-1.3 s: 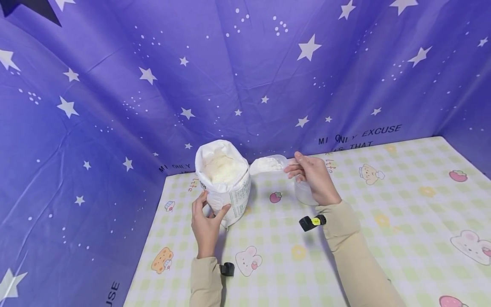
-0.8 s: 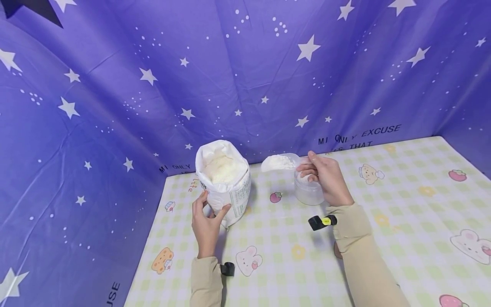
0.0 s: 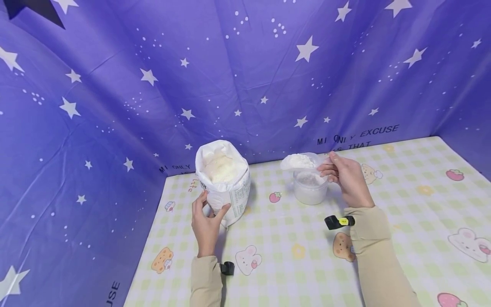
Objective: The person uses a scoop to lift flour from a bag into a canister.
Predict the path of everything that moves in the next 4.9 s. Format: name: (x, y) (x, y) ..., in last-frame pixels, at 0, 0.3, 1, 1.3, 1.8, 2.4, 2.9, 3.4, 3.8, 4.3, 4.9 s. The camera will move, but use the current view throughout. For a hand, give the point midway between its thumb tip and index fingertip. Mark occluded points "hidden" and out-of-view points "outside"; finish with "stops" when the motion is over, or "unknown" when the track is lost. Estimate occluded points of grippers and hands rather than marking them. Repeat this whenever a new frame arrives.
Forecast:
translucent plastic scoop: (302, 162) (308, 163) (319, 166) (321, 169) stops
right hand: (332, 157) (338, 159) (350, 161) (351, 162) (352, 162) (348, 159) (345, 157) (342, 158) stops

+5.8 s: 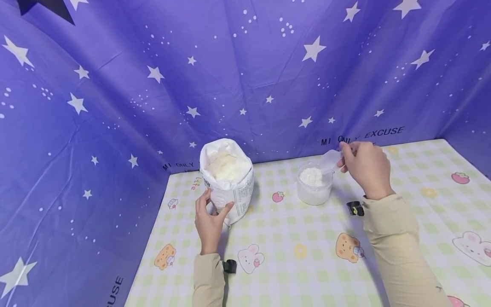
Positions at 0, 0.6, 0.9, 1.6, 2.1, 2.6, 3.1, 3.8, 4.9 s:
translucent plastic scoop: (330, 161) (328, 157) (320, 155) (294, 151) (277, 149) (262, 152) (248, 160) (243, 163) (235, 164)
right hand: (348, 150) (348, 147) (339, 146) (311, 142) (294, 141) (277, 144) (261, 154) (256, 159) (250, 158)

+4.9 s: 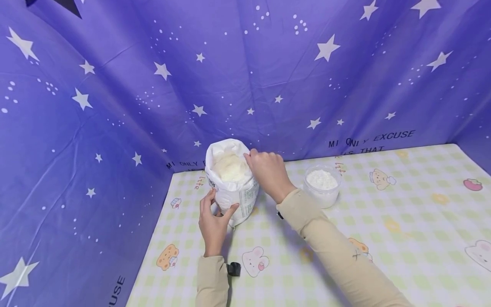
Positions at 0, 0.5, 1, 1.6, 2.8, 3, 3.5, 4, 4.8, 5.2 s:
translucent plastic scoop: (242, 165) (238, 166) (237, 167) (236, 171) (237, 171) (238, 171) (240, 171) (246, 168) (268, 166) (279, 165)
right hand: (257, 159) (251, 160) (249, 164) (247, 169) (257, 162) (259, 162) (262, 162) (271, 159) (294, 160) (307, 160)

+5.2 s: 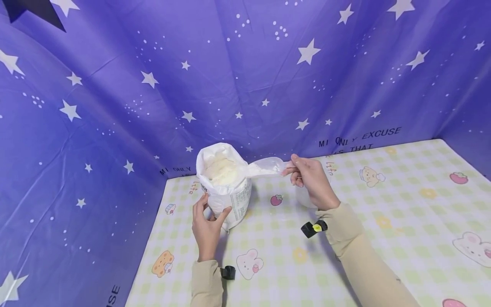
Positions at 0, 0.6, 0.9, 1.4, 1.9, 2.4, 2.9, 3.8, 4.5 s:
translucent plastic scoop: (268, 167) (286, 167) (296, 167) (310, 168) (317, 169) (319, 171) (319, 172) (319, 171) (321, 168)
right hand: (295, 161) (314, 161) (324, 160) (338, 160) (345, 160) (348, 160) (344, 160) (339, 160) (338, 160)

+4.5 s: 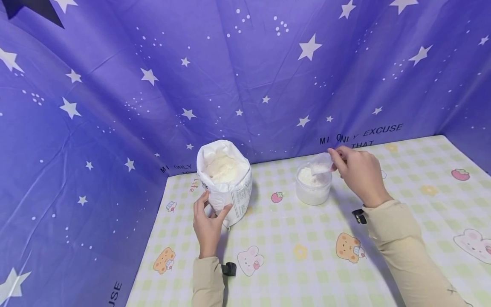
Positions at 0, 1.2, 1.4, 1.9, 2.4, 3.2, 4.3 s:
translucent plastic scoop: (321, 165) (326, 160) (327, 161) (323, 167) (308, 175) (283, 189) (276, 207)
right hand: (339, 157) (347, 155) (352, 156) (351, 160) (335, 174) (307, 194) (297, 214)

